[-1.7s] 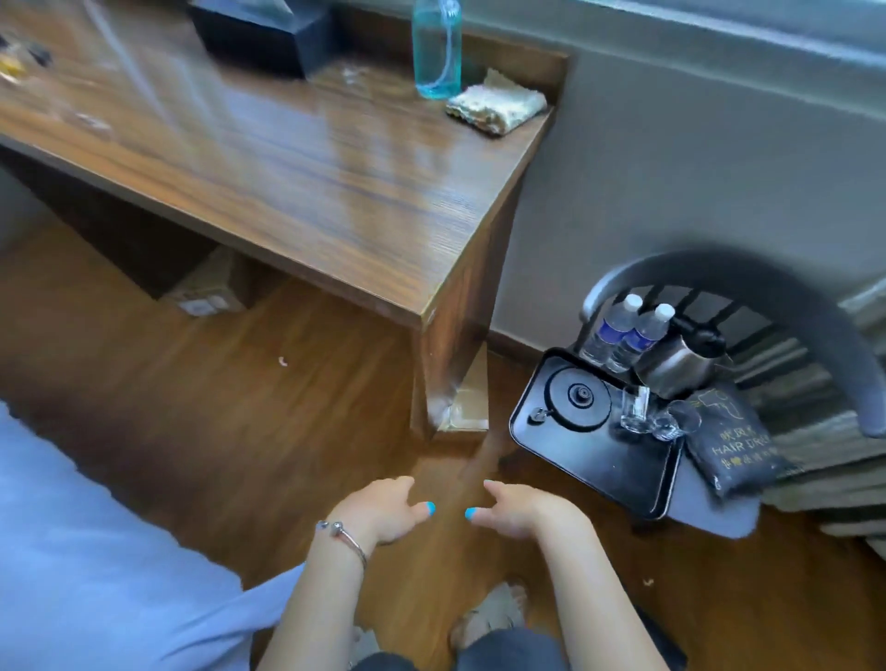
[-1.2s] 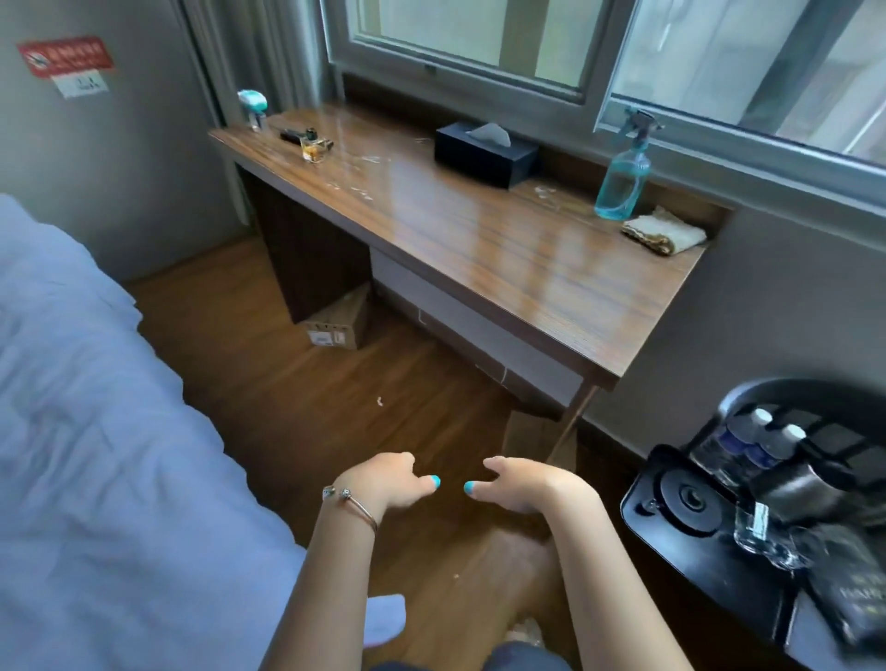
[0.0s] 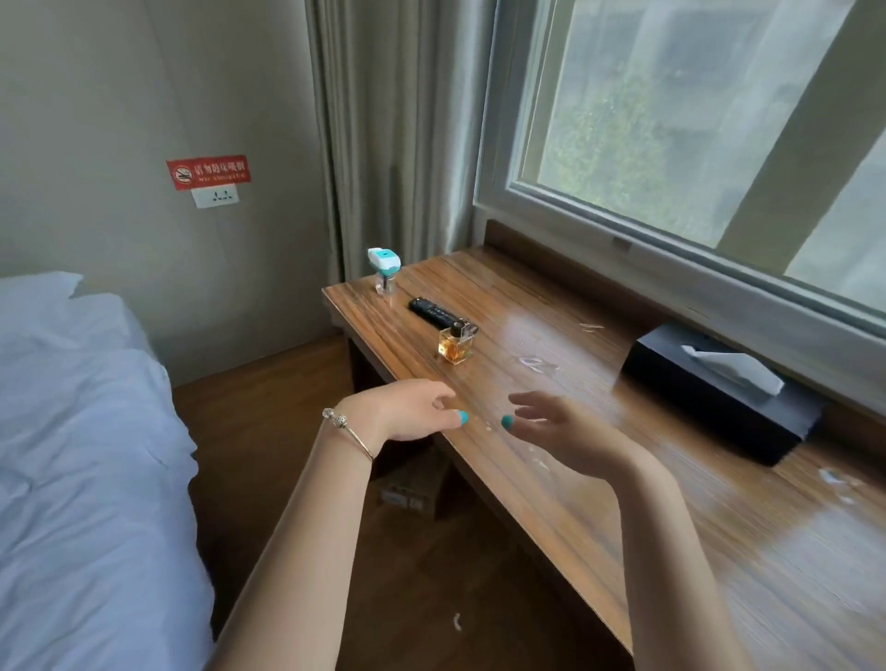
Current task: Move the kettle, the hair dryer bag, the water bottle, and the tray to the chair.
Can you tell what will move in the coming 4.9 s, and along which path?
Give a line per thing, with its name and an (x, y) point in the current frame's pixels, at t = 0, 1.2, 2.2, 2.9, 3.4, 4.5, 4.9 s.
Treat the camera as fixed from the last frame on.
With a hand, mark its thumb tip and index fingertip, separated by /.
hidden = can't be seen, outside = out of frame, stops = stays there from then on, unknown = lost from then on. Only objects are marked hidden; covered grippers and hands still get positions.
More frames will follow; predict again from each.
black remote control: (438, 314) (450, 325) (507, 508) outside hidden outside outside
square amber perfume bottle: (455, 343) (458, 337) (478, 582) hidden hidden outside outside
left hand: (464, 414)/(456, 387) (450, 329)/(469, 315) (478, 519)/(518, 516) outside unknown
right hand: (503, 420)/(505, 397) (441, 346)/(464, 327) (455, 548)/(501, 593) unknown

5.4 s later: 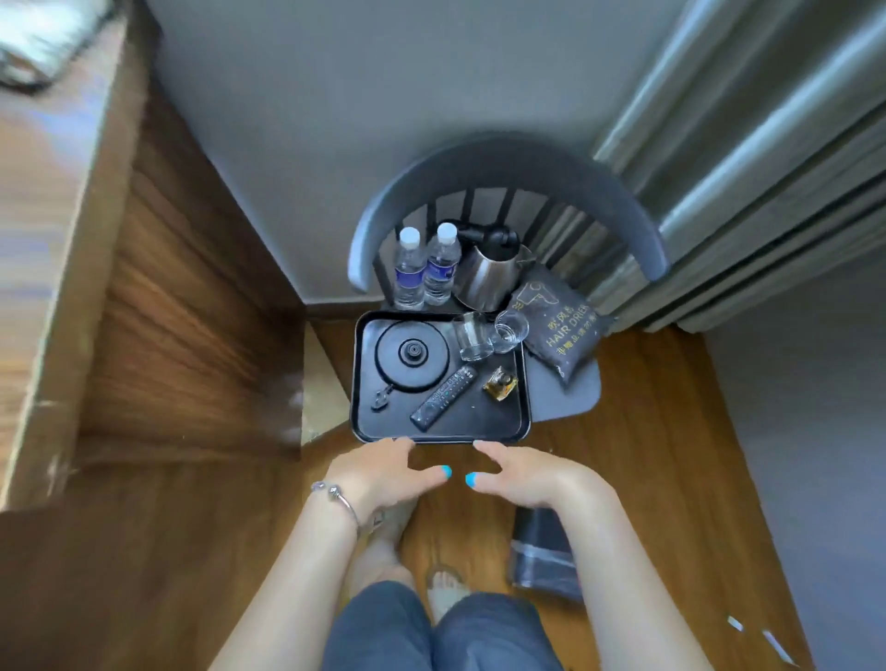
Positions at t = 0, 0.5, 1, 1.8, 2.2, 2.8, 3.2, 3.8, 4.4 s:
left hand: (450, 468)/(418, 439) outside outside unknown
right hand: (467, 472)/(475, 435) outside/(200, 645) outside unknown

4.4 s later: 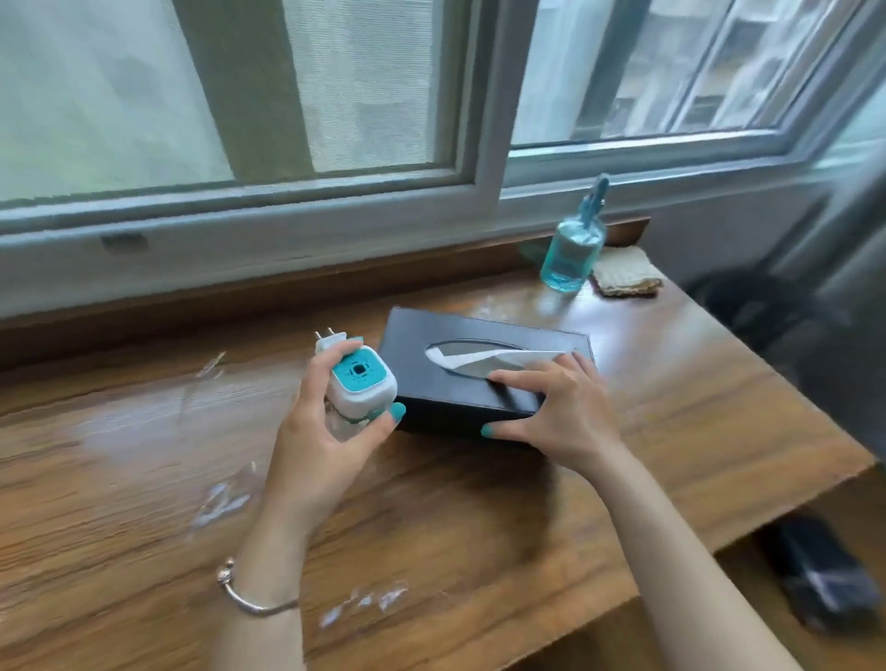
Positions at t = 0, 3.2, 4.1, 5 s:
white and teal plug-in mosquito repeller: (359, 385) (762, 435) stops
black tissue box: (485, 374) (863, 468) (700, 424) (697, 418)
left hand: (399, 421)/(364, 350) (817, 445)/(795, 420) (711, 450)/(693, 419) (758, 439)/(728, 410)
right hand: (479, 428)/(487, 370) outside/(880, 473) (736, 444)/(723, 424) (789, 445)/(773, 407)

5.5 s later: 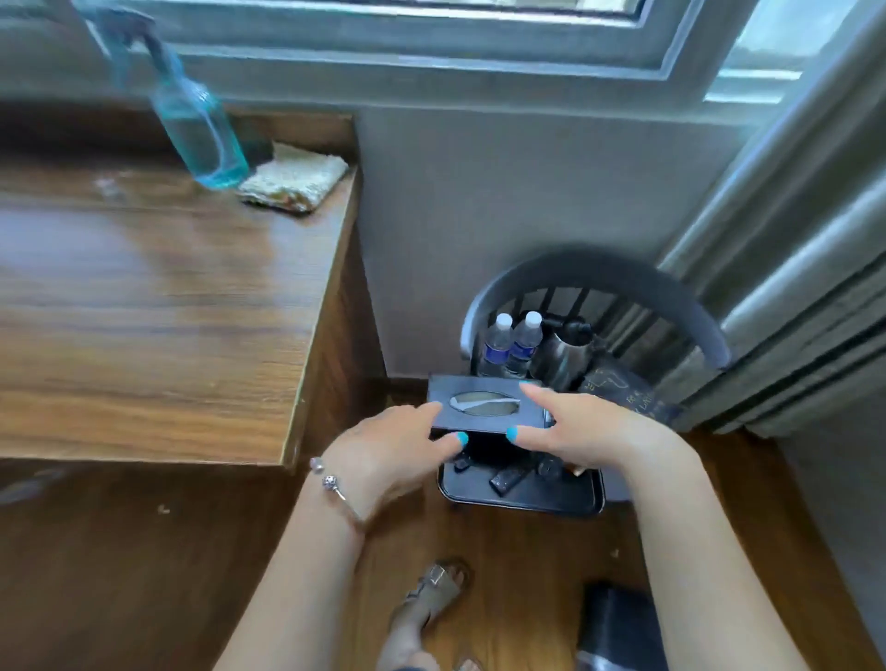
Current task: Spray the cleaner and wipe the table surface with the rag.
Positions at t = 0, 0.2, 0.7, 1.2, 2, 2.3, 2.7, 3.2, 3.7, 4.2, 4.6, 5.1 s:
teal spray bottle: (194, 122) (194, 122) (194, 122) (194, 122) (180, 126) (170, 139) (142, 155) (139, 164) (26, 278) (10, 302) (2, 299) outside
left hand: (464, 431)/(441, 400) (410, 421)/(383, 371) (90, 367)/(100, 346) (44, 291)/(50, 266) (63, 227)/(55, 200) (30, 235)/(49, 204) (31, 239)/(42, 205) (38, 239)/(50, 206) (36, 237)/(14, 202) (16, 239)/outside (5, 248)/outside outside
right hand: (506, 430)/(518, 379) (470, 422)/(485, 362) (187, 336)/(227, 278) (73, 207)/(105, 174) (133, 131)/(196, 87) (129, 157)/(184, 80) (80, 146)/(158, 80) (89, 92)/(130, 71) outside outside outside outside

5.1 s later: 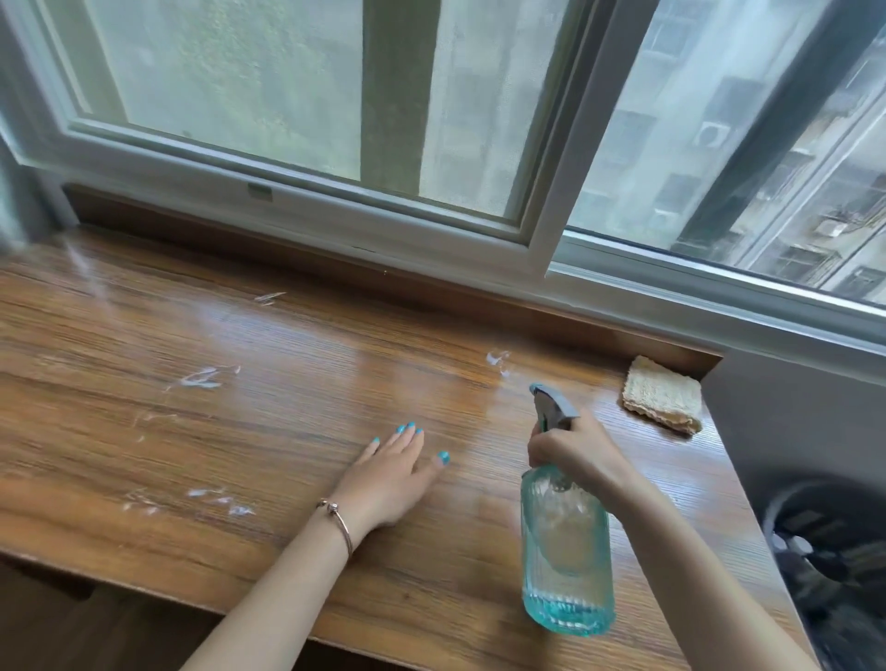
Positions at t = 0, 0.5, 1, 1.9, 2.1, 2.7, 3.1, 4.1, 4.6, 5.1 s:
teal spray bottle: (565, 533) (153, 615) outside outside outside outside outside outside outside outside
left hand: (440, 456)/(416, 419) (95, 464)/(117, 393) outside/(29, 396) outside/(35, 397) outside/(37, 397) (5, 462)/(36, 396) (5, 462)/(35, 398) (2, 466)/(39, 400) (88, 309)/(118, 278) (102, 310)/(133, 282)
right hand: (537, 461)/(534, 453) (212, 556)/(204, 511) outside/(35, 504) outside outside outside outside outside outside/(2, 321) (22, 287)/(27, 289)

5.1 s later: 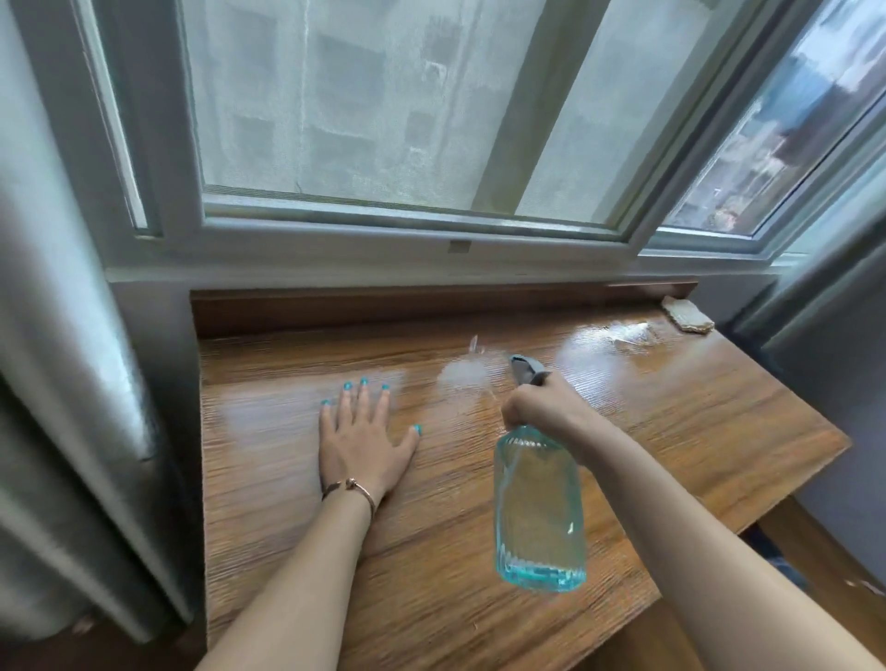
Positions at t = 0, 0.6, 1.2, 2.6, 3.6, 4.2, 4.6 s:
teal spray bottle: (537, 494) (528, 508) (567, 525) (763, 339) (682, 291) (682, 291) hidden
folded beige rag: (687, 314) (687, 314) (687, 314) (687, 314) (690, 313) (739, 364) (783, 444)
left hand: (414, 422)/(383, 382) (414, 420)/(382, 381) (413, 425)/(381, 386) (685, 413)/(636, 379) (710, 411)/(670, 385) (746, 416)/(709, 405) (793, 531)/(742, 520)
right hand: (506, 423)/(508, 422) (500, 439)/(499, 431) (538, 451)/(537, 442) (743, 318)/(750, 296) (685, 333)/(671, 312) (733, 370)/(731, 369) (779, 460)/(761, 454)

